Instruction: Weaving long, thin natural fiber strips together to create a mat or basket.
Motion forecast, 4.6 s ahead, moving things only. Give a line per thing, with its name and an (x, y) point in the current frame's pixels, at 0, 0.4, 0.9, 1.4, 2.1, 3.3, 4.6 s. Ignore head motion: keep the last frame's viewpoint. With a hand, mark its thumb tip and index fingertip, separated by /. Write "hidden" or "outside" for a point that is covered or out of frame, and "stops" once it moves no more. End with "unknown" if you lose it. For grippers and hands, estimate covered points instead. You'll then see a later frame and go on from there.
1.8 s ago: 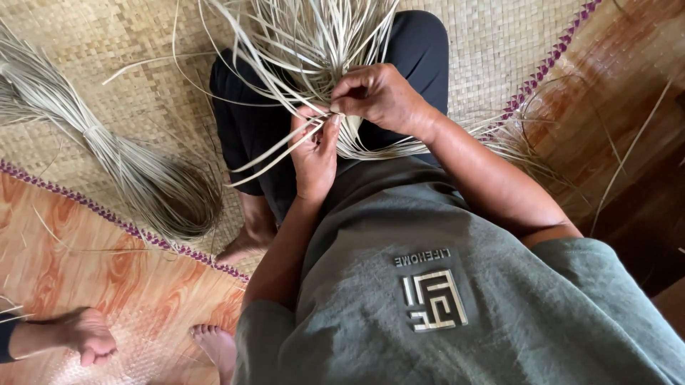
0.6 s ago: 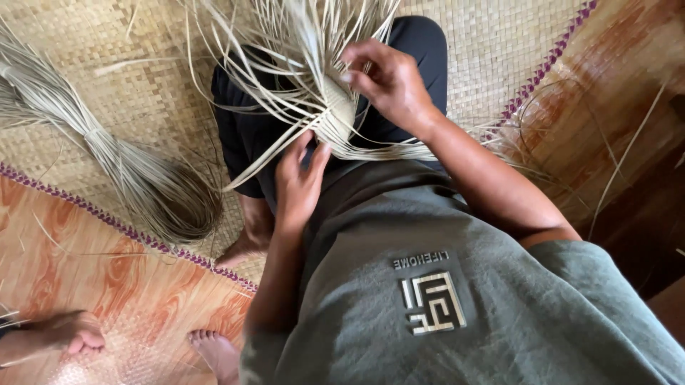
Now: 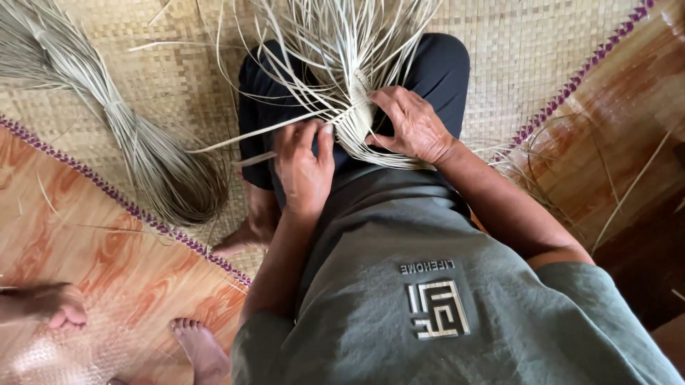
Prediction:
left hand: (329, 125)/(321, 119) (336, 133)/(336, 132) (338, 138)/(341, 133) (332, 136)/(331, 128) (335, 134)/(336, 127) (334, 128)/(335, 121) (346, 126)/(348, 124)
right hand: (361, 138)/(370, 92) (354, 153)/(347, 111) (338, 123)/(335, 122) (340, 129)/(337, 117) (340, 127)/(328, 118) (347, 146)/(344, 143) (318, 115)/(307, 104)

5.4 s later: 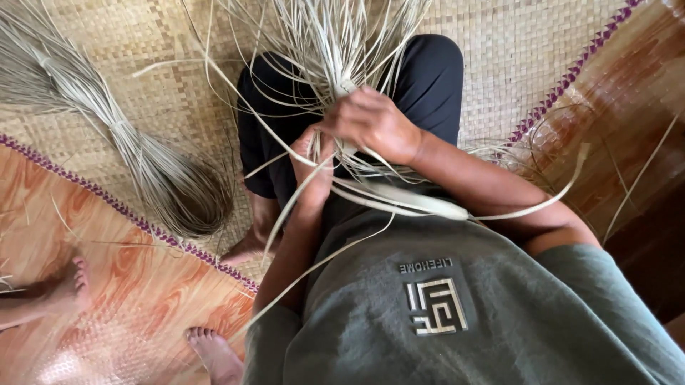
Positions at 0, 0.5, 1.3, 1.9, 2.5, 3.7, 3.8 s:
partly woven fiber piece with loose strips: (342, 124) (345, 126) (343, 126) (347, 127) (346, 125) (331, 115) (339, 115)
left hand: (336, 132)/(333, 127) (330, 132)/(325, 122) (328, 127)/(328, 125) (339, 136)/(336, 124) (330, 133)/(330, 124) (258, 72)/(255, 73) (201, 62)/(199, 64)
right hand: (332, 135)/(333, 132) (332, 118)/(320, 114) (343, 126)/(338, 127) (298, 111)/(267, 97) (333, 110)/(324, 111) (414, 176)/(393, 167) (473, 167)/(448, 151)

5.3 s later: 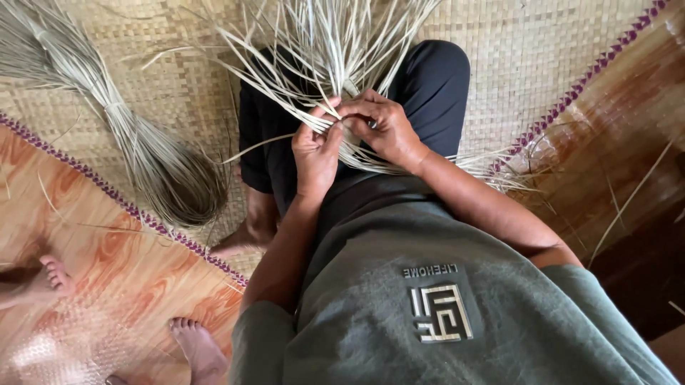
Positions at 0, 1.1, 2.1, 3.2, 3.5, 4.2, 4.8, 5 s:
left hand: (343, 127)/(336, 102) (336, 156)/(330, 142) (332, 135)/(331, 130) (338, 130)/(337, 122) (332, 127)/(326, 120) (345, 132)/(341, 124) (337, 123)/(340, 125) (342, 125)/(342, 123)
right hand: (346, 122)/(340, 116) (389, 91)/(386, 73) (336, 125)/(327, 119) (332, 120)/(328, 122) (328, 109)/(314, 102) (329, 116)/(333, 117) (355, 149)/(341, 136) (352, 143)/(342, 132)

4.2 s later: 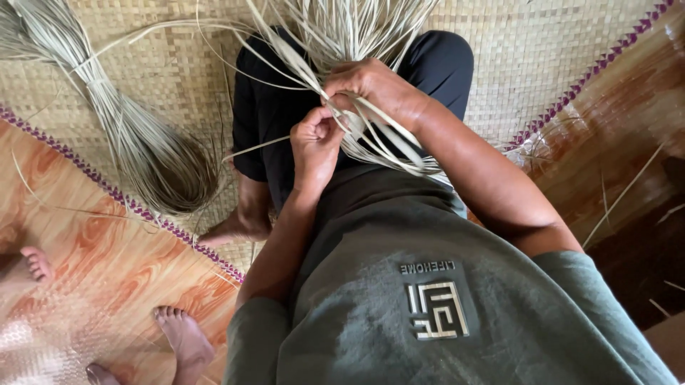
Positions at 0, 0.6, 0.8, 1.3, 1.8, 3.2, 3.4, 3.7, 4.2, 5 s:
right hand: (331, 103)/(335, 105) (359, 139)/(344, 125) (355, 133)/(345, 121) (358, 122)/(347, 111) (341, 99)/(332, 85) (359, 123)/(343, 127) (344, 116)/(333, 111) (335, 88)/(307, 72) (354, 106)/(342, 100) (353, 108)/(354, 108)

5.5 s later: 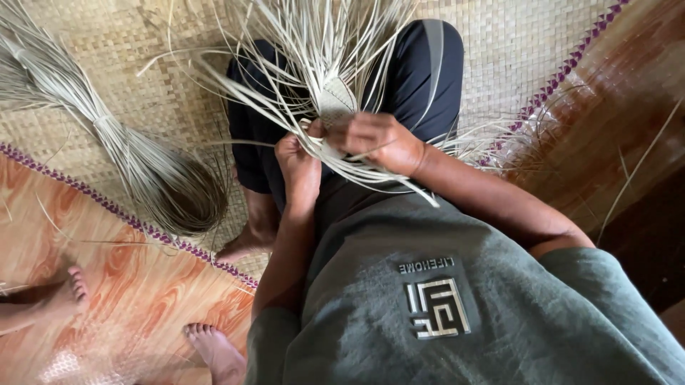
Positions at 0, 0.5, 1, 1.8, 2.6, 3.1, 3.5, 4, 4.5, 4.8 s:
partly woven fiber piece with loose strips: (338, 114) (339, 125) (340, 129) (342, 114) (340, 113) (335, 115) (345, 115) (343, 121) (342, 122) (351, 119)
left hand: (323, 126)/(323, 133) (330, 134)/(321, 120) (339, 130)/(329, 121) (320, 107)/(320, 106) (132, 68)/(153, 63) (296, 115)/(303, 123) (334, 120)/(329, 114) (307, 94)/(334, 96) (340, 121)/(333, 109) (359, 125)/(349, 113)
right hand: (334, 142)/(331, 140) (331, 95)/(327, 90) (314, 108)/(324, 86) (331, 160)/(326, 138) (540, 124)/(573, 98) (319, 186)/(312, 174) (487, 101)/(506, 70) (356, 140)/(364, 136) (355, 141)/(369, 148) (373, 115)/(363, 109)

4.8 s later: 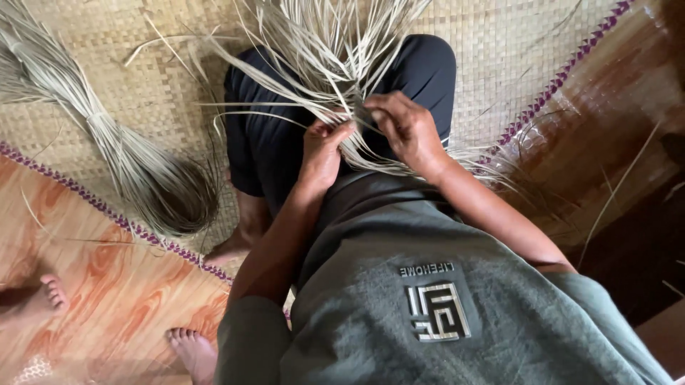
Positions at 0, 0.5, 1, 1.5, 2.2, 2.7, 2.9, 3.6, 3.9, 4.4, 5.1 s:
left hand: (359, 126)/(350, 113) (351, 132)/(332, 117) (346, 129)/(344, 117) (330, 117)/(331, 109) (350, 126)/(348, 123) (339, 150)/(329, 132) (323, 150)/(311, 133) (329, 135)/(330, 138) (328, 136)/(330, 139) (318, 135)/(319, 133) (326, 136)/(328, 128)
right hand: (375, 116)/(365, 108) (352, 122)/(344, 119) (281, 187)/(266, 185) (221, 345)/(215, 350) (358, 129)/(361, 123) (343, 101)/(345, 99) (365, 115)/(365, 110) (355, 123)/(347, 93) (349, 138)/(340, 117) (329, 126)/(313, 120) (335, 135)/(320, 133)

